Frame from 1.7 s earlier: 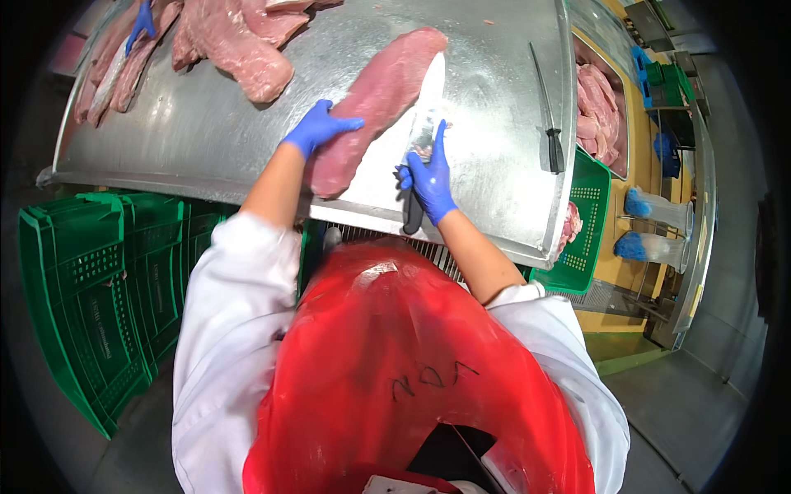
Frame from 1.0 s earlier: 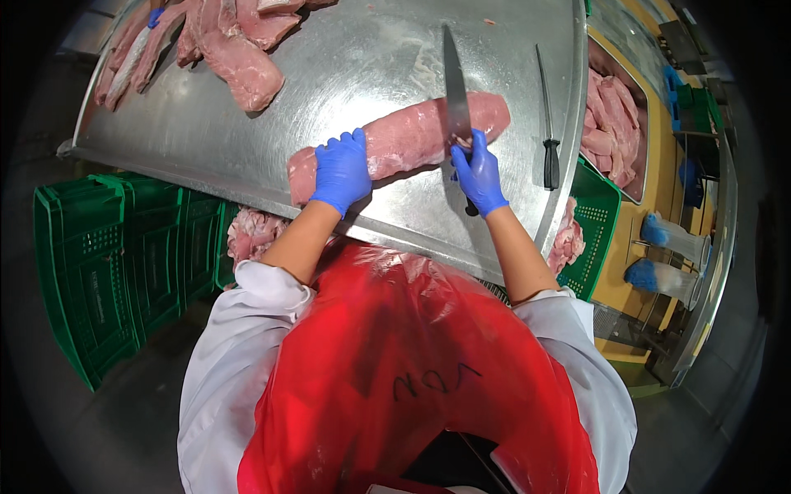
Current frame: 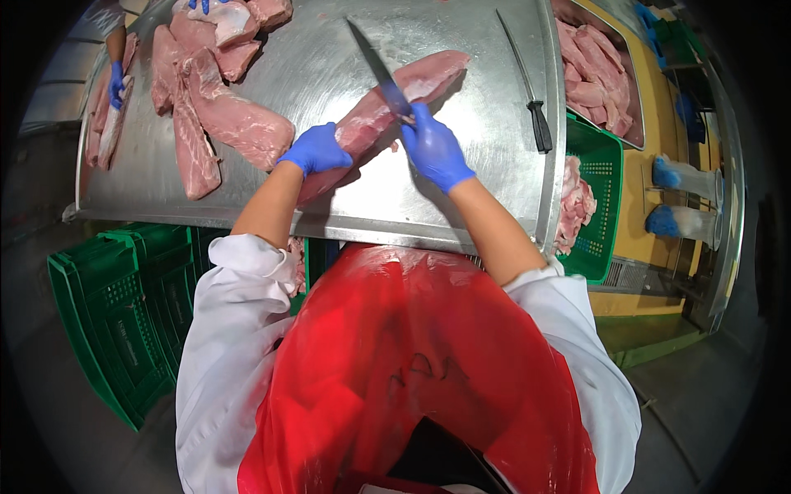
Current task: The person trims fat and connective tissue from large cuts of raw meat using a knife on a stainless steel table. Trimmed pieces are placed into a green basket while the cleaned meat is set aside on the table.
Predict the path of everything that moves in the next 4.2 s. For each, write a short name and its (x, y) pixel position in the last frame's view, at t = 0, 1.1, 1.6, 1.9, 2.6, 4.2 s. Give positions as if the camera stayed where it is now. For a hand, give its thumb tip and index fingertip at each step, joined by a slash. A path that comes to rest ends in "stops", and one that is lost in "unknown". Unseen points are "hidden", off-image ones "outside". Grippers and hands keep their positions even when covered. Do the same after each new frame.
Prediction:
large black-handled knife: (398, 105) (429, 188) (533, 220) (543, 262) (530, 211) (456, 133)
trimmed pink pork loin: (374, 119) (316, 176) (602, 13) hidden hidden hidden
cut half of pork loin: hidden (421, 94) (436, 89) (395, 95) hidden hidden
long pork loin with white fat: (231, 114) (231, 114) (231, 114) (231, 114) (236, 131) (364, 116)
left hand: (348, 160)/(332, 132) (314, 162)/(321, 146) (448, 112)/(429, 53) (398, 85)/(388, 73) (266, 126)/(221, 153) (323, 97)/(283, 112)
right hand: (410, 133)/(415, 118) (440, 196)/(446, 192) (521, 246)/(525, 237) (526, 283)/(530, 277) (522, 236)/(526, 229) (455, 133)/(451, 134)

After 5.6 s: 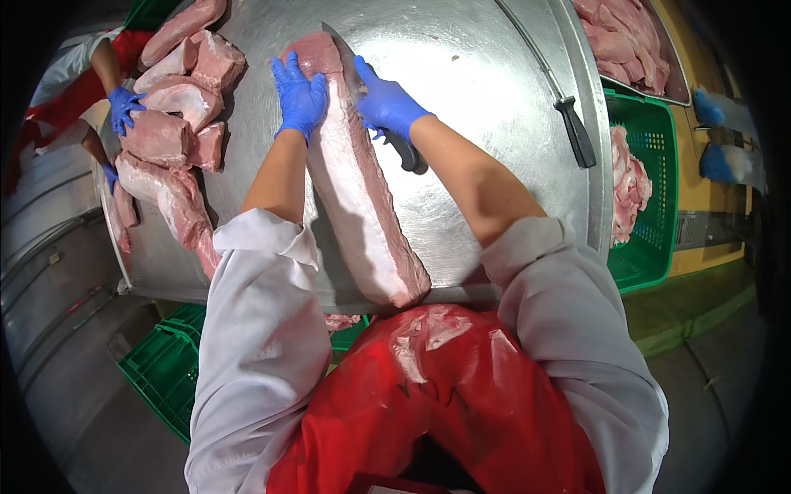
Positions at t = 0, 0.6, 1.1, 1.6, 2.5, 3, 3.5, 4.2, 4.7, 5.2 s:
large black-handled knife: (363, 96) (376, 122) (435, 155) (387, 166) (410, 325) (545, 298) (591, 267) (326, 209) (313, 201) (279, 261)
long pork loin with white fat: (350, 179) (356, 171) (329, 149) (329, 152) (326, 134) (321, 133) (346, 143) (320, 182) stops
long strip of meat trimming: hidden hidden hidden hidden hidden hidden (396, 189) (221, 300) (273, 272) (262, 287)
left hand: (322, 73)/(291, 52) (323, 64)/(288, 50) (301, 83)/(273, 68) (331, 162)/(308, 134) (315, 128)/(287, 102) (292, 137)/(312, 115) (352, 200)/(328, 166) (195, 315)/(196, 312) (267, 247)/(263, 236) (245, 261)/(245, 250)
right hand: (361, 93)/(359, 53) (374, 125)/(367, 80) (434, 171)/(433, 124) (388, 166)/(375, 125) (427, 345)/(419, 301) (534, 323)/(564, 277) (581, 274)/(610, 231) (339, 221)/(315, 174) (306, 208)/(297, 167) (283, 281)/(271, 243)

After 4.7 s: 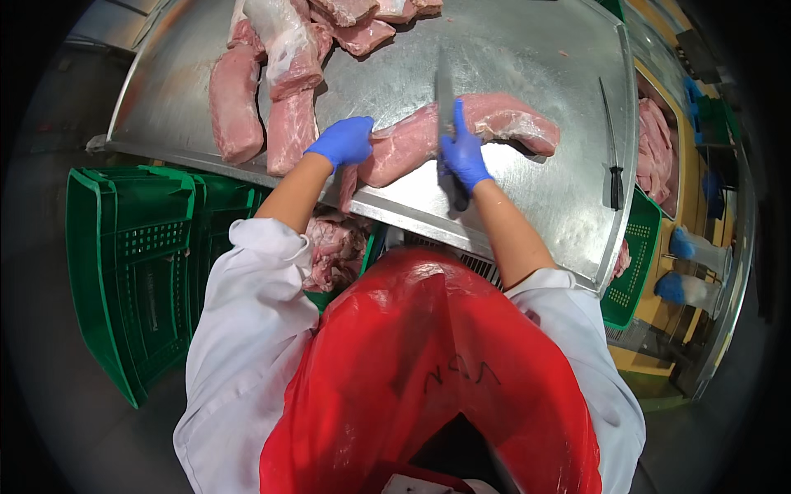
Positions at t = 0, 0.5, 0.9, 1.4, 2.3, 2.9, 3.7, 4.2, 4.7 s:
large black-handled knife: (447, 130) (378, 159) (349, 184) (505, 109) (484, 112) (513, 185) (531, 211) (570, 238) (604, 249)
long pork loin with white fat: (451, 121) (451, 121) (451, 121) (451, 121) (487, 137) (490, 130) (490, 130) (490, 130) (485, 123)
long strip of meat trimming: (350, 170) (345, 172) (257, 196) hidden hidden hidden hidden hidden hidden
thin strip of fat: hidden hidden hidden hidden hidden (467, 127) (460, 144) (307, 280) hidden
left hand: (367, 143)/(367, 133) (358, 133)/(360, 126) (228, 184)/(229, 178) (375, 168)/(361, 171) (464, 119)/(461, 124) (472, 109)/(471, 113) (446, 122)/(452, 118) (292, 281)/(281, 270) (496, 107)/(475, 91)
right hand: (440, 131)/(454, 100) (374, 177)/(376, 141) (359, 198)/(341, 157) (512, 121)/(510, 87) (490, 122)/(492, 91) (512, 185)/(500, 152) (540, 218)/(511, 189) (586, 255)/(566, 216) (598, 274)/(610, 238)

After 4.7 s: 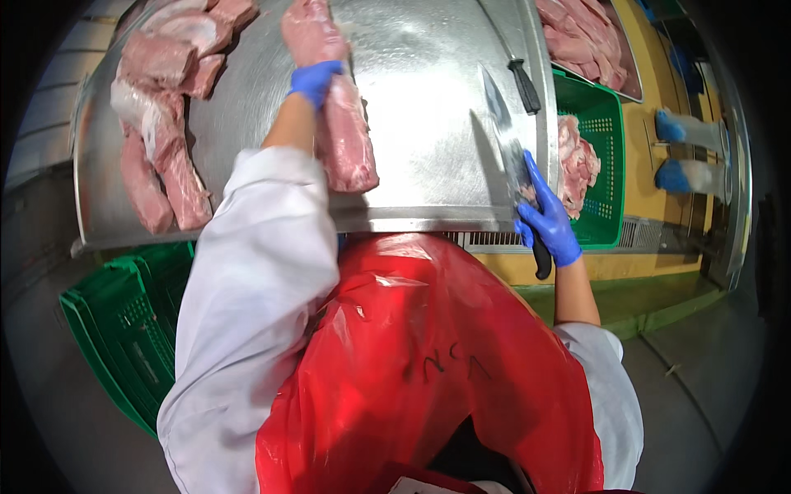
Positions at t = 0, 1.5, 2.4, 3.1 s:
large black-handled knife: (519, 173) (518, 142) (457, 86) (439, 95)
long pork loin with white fat: (331, 93) (374, 119) stops
left hand: (340, 70)/(323, 62) (433, 88)/(425, 76) (434, 77)/(416, 69) (476, 62)/(460, 55)
right hand: (519, 208)/(526, 157) (508, 159)/(529, 125) (452, 113)/(465, 70) (433, 102)/(429, 87)

